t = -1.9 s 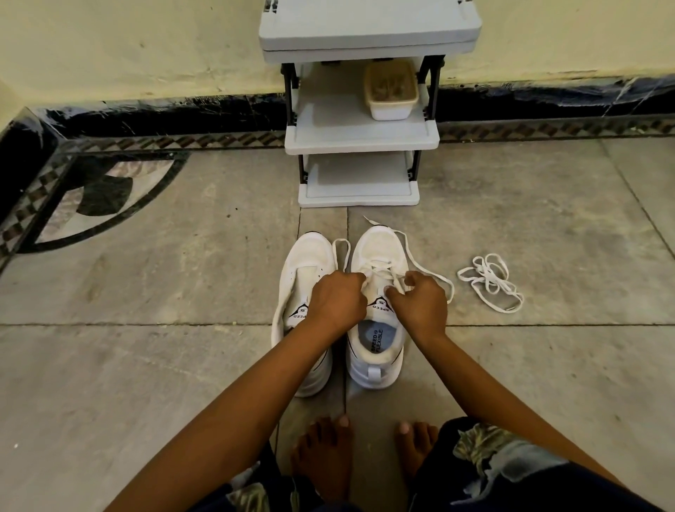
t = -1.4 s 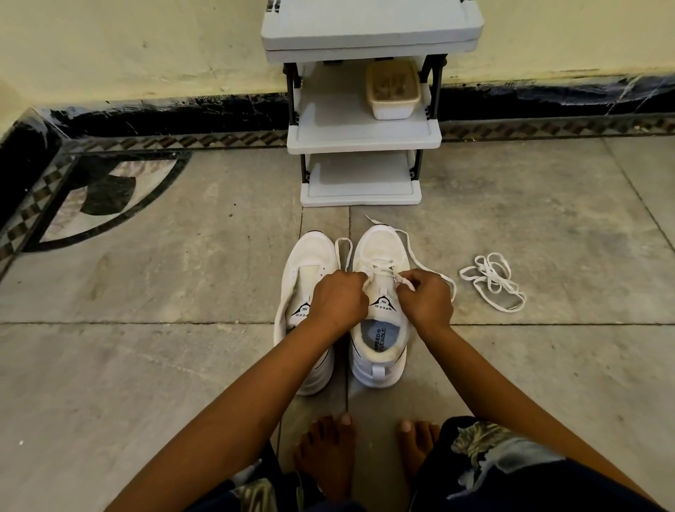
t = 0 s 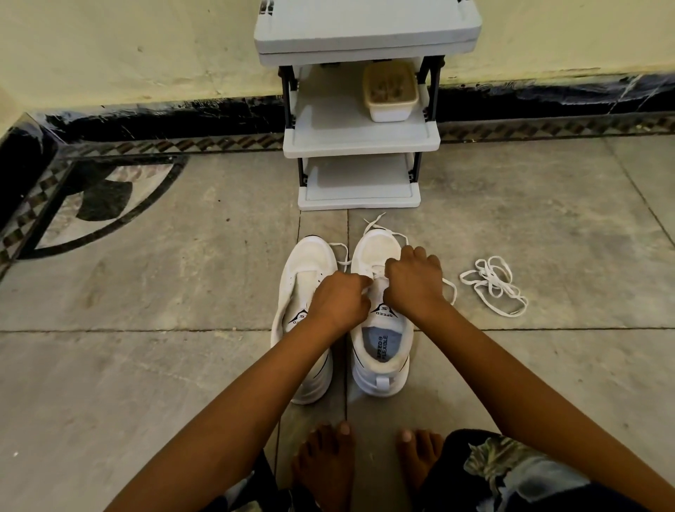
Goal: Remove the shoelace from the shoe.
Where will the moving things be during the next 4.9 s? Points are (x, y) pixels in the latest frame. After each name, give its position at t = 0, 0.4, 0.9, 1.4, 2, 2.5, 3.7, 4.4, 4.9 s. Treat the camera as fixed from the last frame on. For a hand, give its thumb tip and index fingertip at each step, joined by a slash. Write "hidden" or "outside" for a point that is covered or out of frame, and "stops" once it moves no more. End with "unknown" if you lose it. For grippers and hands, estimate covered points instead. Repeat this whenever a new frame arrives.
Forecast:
white shoelace: (380, 267) (377, 270) (382, 264) (379, 270) (376, 271) (375, 268) (376, 231) (368, 247) (375, 269)
right hand: (389, 283)/(394, 266) (376, 272)/(380, 275) (380, 261)/(381, 261) (385, 276)/(391, 268) (382, 280)/(387, 270) (382, 286)/(390, 274) (382, 208)/(381, 209) (375, 246)/(372, 249) (375, 291)/(402, 281)

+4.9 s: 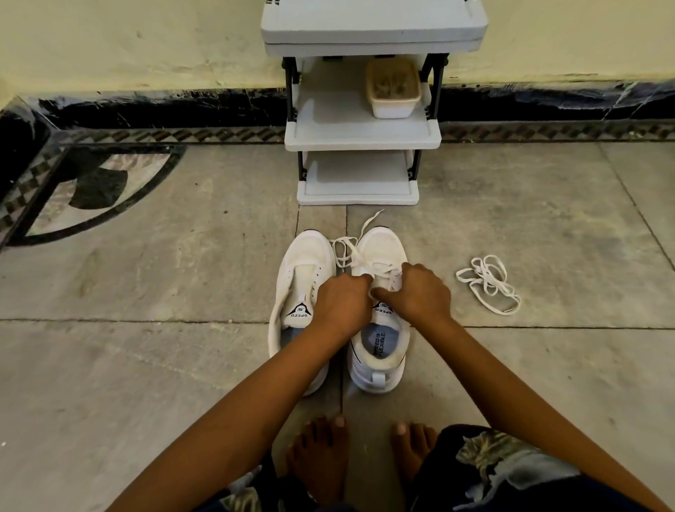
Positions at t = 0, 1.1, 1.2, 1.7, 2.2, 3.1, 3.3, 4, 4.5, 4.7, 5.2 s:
white shoelace: (373, 264) (371, 233) (362, 246) (381, 263) (381, 269) (389, 247) (377, 260) (386, 257) (390, 241) (389, 251) (398, 257)
left hand: (364, 290)/(365, 280) (362, 292)/(366, 277) (362, 288)/(365, 273) (375, 282)/(377, 266) (374, 274)/(377, 267) (399, 252)/(402, 247) (368, 277)/(371, 267) (374, 279)/(370, 278) (376, 272)/(374, 258) (372, 274)/(367, 275) (375, 277)/(373, 264)
right hand: (373, 286)/(400, 277) (391, 219)/(400, 212) (378, 263)/(400, 237) (363, 315)/(398, 267) stops

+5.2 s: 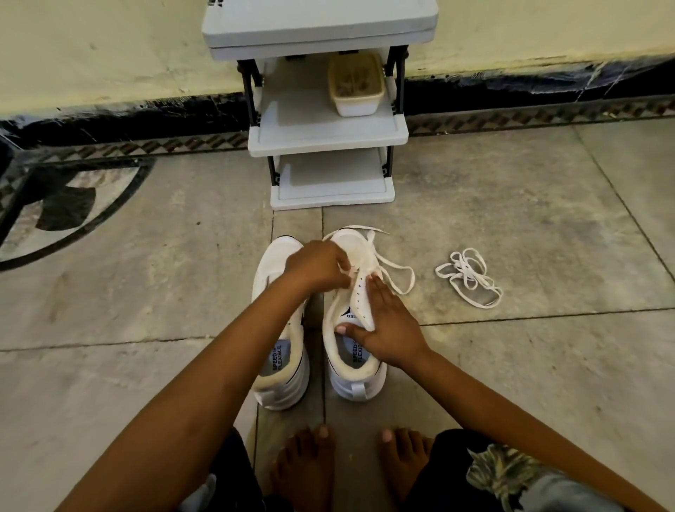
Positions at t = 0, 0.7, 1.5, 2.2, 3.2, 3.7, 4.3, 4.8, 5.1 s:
left hand: (349, 281)/(348, 267) (358, 235)/(353, 237) (362, 265)/(355, 278) (344, 267)/(343, 264) (377, 223)/(374, 230) (351, 263)/(341, 268) (347, 269)/(343, 263) (377, 241)/(376, 247) (348, 274)/(337, 273)

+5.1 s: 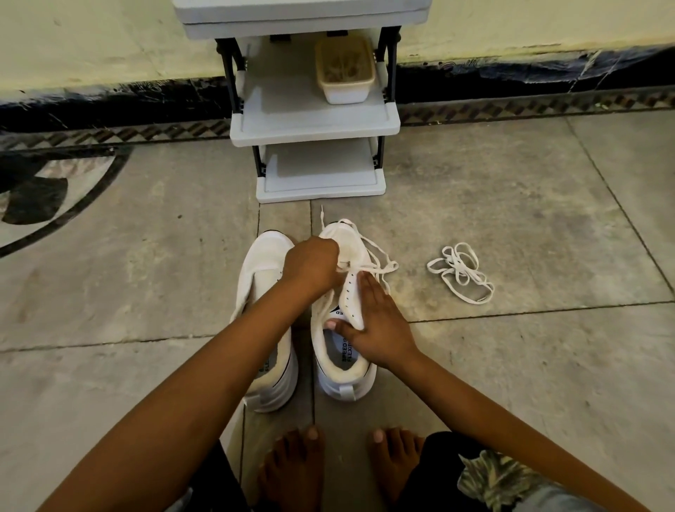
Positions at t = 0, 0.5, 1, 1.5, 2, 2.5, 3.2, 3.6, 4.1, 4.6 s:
white shoelace: (364, 260) (368, 255) (359, 256) (373, 270) (357, 257) (359, 251) (367, 248) (366, 245) (360, 257) (360, 251)
left hand: (338, 270)/(326, 270) (363, 252)/(364, 262) (341, 265)/(332, 266) (362, 266)/(370, 283) (342, 286)/(329, 267) (332, 282)/(325, 283) (329, 282)/(326, 275) stops
right hand: (325, 317)/(360, 265) (324, 317)/(361, 265) (325, 317)/(361, 266) (324, 316)/(358, 266) (374, 273)/(370, 265) (366, 257)/(362, 261) (371, 264)/(393, 262) (380, 211)/(371, 224) (361, 229)/(369, 242) (359, 248)/(368, 245)

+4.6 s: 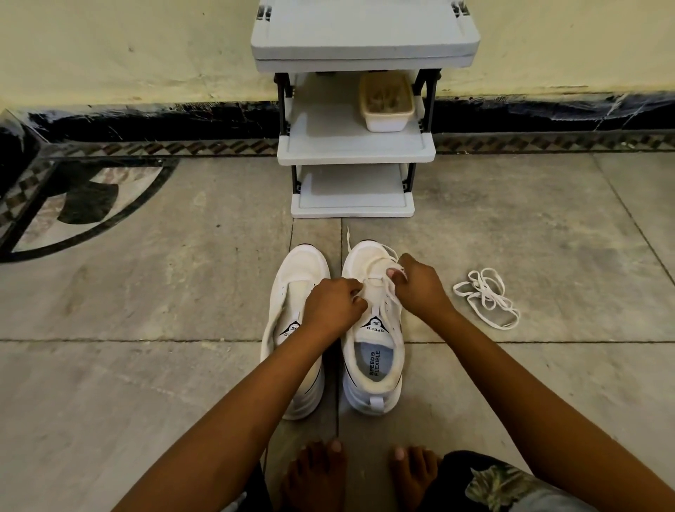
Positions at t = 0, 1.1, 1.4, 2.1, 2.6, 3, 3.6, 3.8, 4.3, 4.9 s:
white shoelace: (391, 269) (396, 262) (407, 260) (395, 278) (414, 247) (404, 281) (410, 278) (404, 280) (421, 282) (533, 292)
left hand: (360, 296)/(359, 288) (360, 296)/(361, 283) (359, 296)/(360, 284) (359, 296)/(361, 282) (358, 298)/(360, 288) (358, 297)/(361, 281) (360, 296)/(362, 281) (360, 295)/(363, 280) (362, 297)/(361, 286) (453, 277)/(455, 266)
right hand: (391, 266)/(398, 264) (393, 280)/(392, 273) (411, 235)/(402, 232) (393, 283)/(403, 290) (410, 221)/(409, 228) (389, 282)/(394, 285) (402, 273)/(401, 274) (385, 276)/(390, 278) (412, 254)/(409, 259) (517, 265)/(518, 269)

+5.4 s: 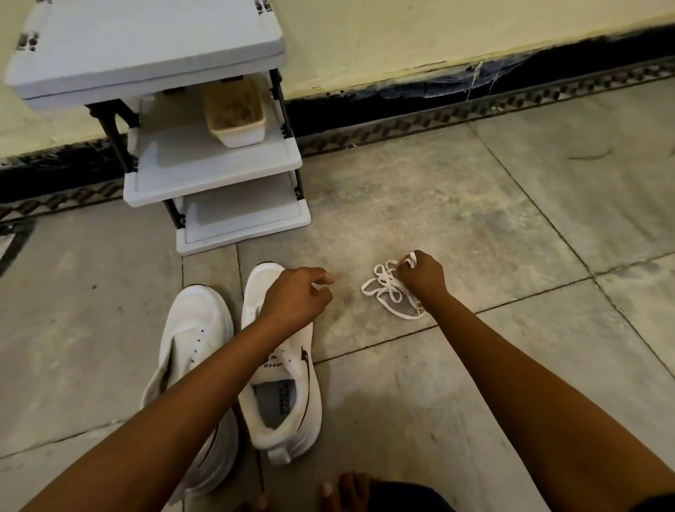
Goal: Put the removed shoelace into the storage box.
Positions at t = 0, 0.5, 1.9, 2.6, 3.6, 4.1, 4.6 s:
white shoelace: (409, 267) (431, 277) stops
white plastic storage box: (236, 120) (236, 120) (230, 180) (287, 316) (273, 345) (326, 308) (399, 305)
translucent yellowish box lid: (233, 104) (233, 104) (230, 165) (279, 300) (252, 354) (232, 309) (341, 328)
left hand: (325, 287)/(332, 275) (253, 272)/(261, 257) (205, 212)/(187, 200) (308, 361)/(290, 294) (263, 289)/(270, 261) (204, 255)/(216, 248) (331, 292)/(334, 286)
right hand: (403, 264)/(403, 268) (355, 242)/(361, 221) (283, 190)/(275, 194) (320, 271)/(259, 287) (276, 300)/(256, 306) (362, 271)/(314, 279) (335, 474)/(331, 507)

